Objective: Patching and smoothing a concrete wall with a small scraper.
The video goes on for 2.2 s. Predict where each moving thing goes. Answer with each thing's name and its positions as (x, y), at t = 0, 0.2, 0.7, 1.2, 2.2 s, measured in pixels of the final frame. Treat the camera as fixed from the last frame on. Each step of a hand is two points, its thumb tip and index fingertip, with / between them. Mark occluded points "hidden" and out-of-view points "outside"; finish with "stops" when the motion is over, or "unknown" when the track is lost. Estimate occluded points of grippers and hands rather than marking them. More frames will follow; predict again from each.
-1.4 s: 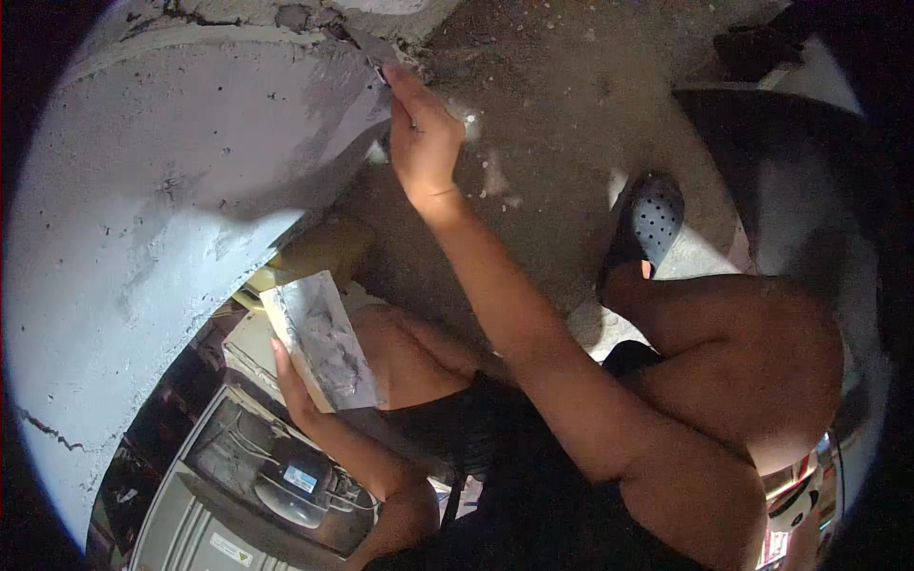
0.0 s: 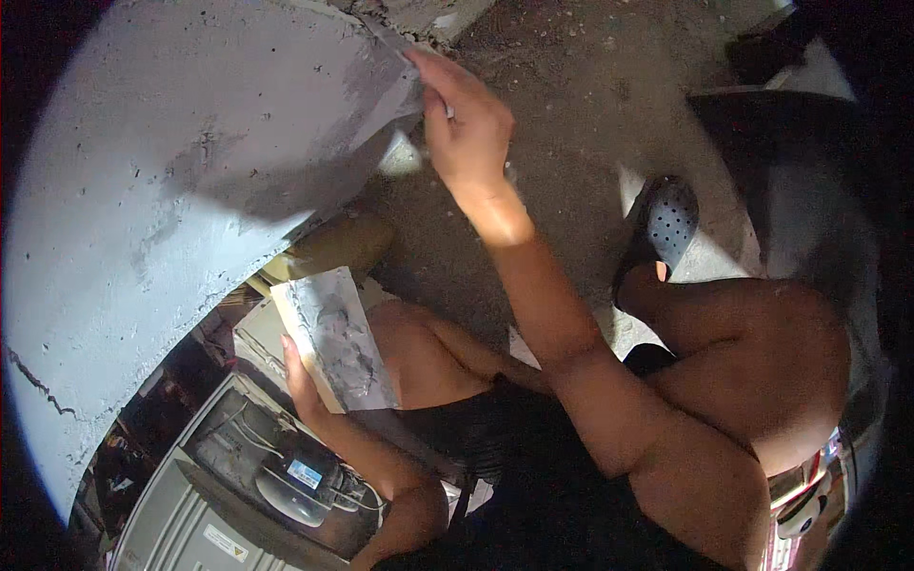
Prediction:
small metal scraper: (390, 39) (388, 60) (450, 26) (410, 35) (364, 125)
right hand: (433, 83)/(418, 51) (403, 124)/(385, 94) (487, 59)/(490, 39) (447, 52)/(444, 35) (359, 186)/(348, 174)

